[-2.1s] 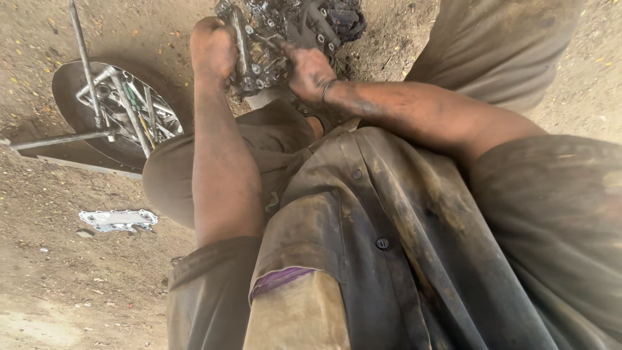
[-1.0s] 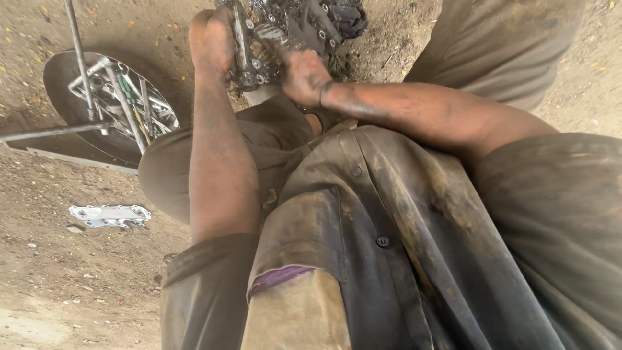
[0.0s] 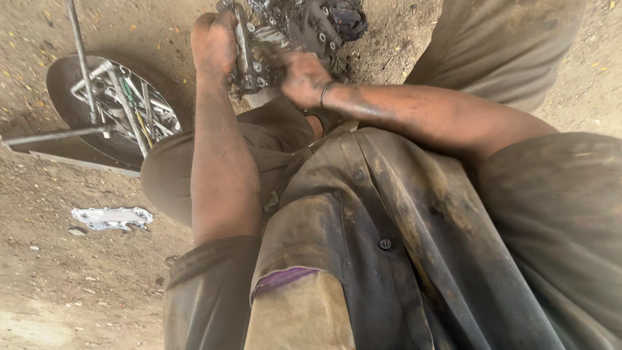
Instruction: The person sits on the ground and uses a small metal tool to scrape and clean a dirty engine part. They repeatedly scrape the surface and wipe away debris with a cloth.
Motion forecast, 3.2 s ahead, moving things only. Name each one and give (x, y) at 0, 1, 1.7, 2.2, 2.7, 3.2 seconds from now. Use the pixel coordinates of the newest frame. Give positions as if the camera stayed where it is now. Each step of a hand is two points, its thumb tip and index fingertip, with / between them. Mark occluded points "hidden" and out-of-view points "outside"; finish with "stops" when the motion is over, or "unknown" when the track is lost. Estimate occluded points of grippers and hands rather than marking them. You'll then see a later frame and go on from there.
small metal scraper tool: (272, 52) (279, 47) (276, 84) (304, 15) (276, 87) (299, 32)
left hand: (227, 14)/(228, 21) (230, 14)/(231, 26) (225, 5)/(229, 21) outside/(232, 16) outside/(233, 23) outside/(224, 14)
right hand: (297, 69)/(284, 57) (289, 64)/(278, 54) (261, 74)/(261, 82) outside (263, 71)/(261, 79) (309, 48)/(306, 41)

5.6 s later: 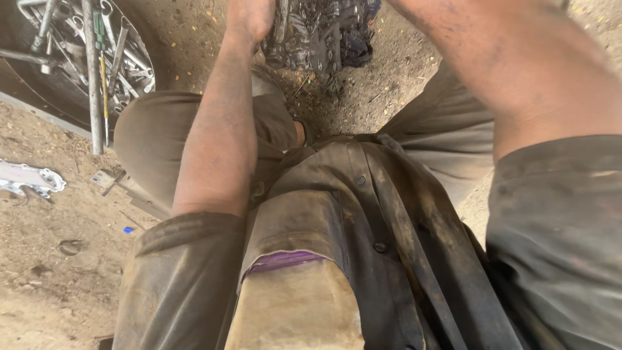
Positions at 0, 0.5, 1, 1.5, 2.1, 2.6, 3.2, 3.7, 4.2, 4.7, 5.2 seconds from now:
greasy metal engine part: hidden (307, 31) (304, 35) (293, 28) (296, 15) (297, 25) (324, 21) stops
small metal scraper tool: hidden hidden hidden (298, 8) (289, 15) (307, 20) outside outside outside outside hidden

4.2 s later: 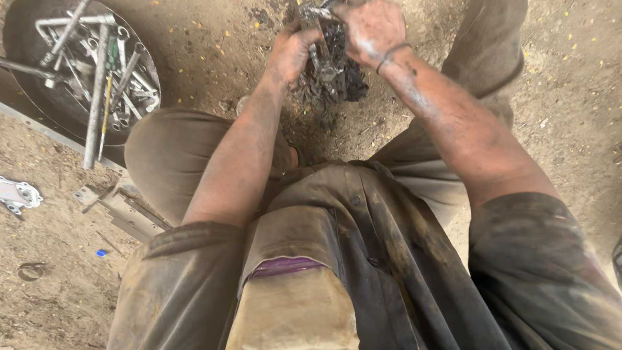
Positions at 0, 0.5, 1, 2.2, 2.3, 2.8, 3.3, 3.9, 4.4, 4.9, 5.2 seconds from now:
greasy metal engine part: (326, 51) (324, 46) (327, 48) (345, 68) (346, 66) (343, 68) stops
small metal scraper tool: (326, 14) (333, 6) hidden (347, 71) (344, 75) (339, 77) (325, 82) (337, 74) (337, 78) (339, 77) (344, 70)
left hand: (322, 41)/(297, 19) (320, 42)/(299, 20) (325, 49)/(305, 20) (324, 81)/(329, 52) (319, 81)/(326, 51) (311, 88)/(316, 46) (306, 91)/(316, 48) (313, 90)/(322, 47) stops
right hand: (355, 24)/(335, 5) (356, 18)/(342, 6) (366, 21)/outside (356, 90)/(354, 71) (357, 99)/(353, 76) (351, 101)/(347, 83) (339, 91)/(336, 92) (348, 83)/(346, 76) (355, 101)/(352, 85) (356, 102)/(352, 87) (361, 91)/(359, 73)

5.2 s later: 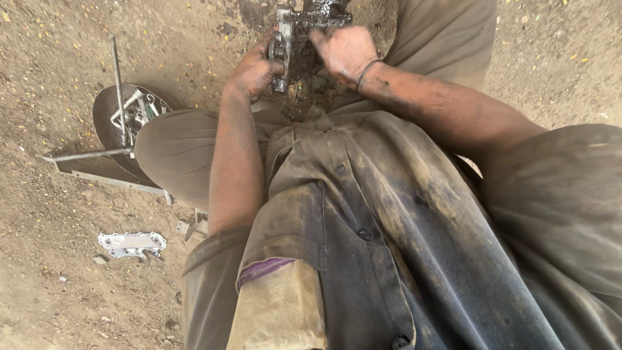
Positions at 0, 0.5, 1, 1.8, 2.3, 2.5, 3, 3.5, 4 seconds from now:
small metal scraper tool: (307, 35) (310, 29) (306, 46) (300, 49) (304, 70) (310, 45) (312, 49) (307, 48) (306, 52)
left hand: (282, 73)/(273, 26) (281, 72)/(271, 28) (281, 69)/(272, 24) (276, 72)/(270, 28) (280, 64)/(267, 20) (289, 64)/(273, 17) (297, 63)/(280, 17) (296, 61)/(276, 15) (292, 63)/(274, 9)
right hand: (335, 46)/(324, 28) (334, 49)/(328, 35) (322, 50)/(314, 45) (321, 60)/(312, 54) (319, 69)/(312, 68) (323, 54)/(318, 53) (336, 66)/(325, 48) (338, 66)/(325, 47) (331, 56)/(319, 54)

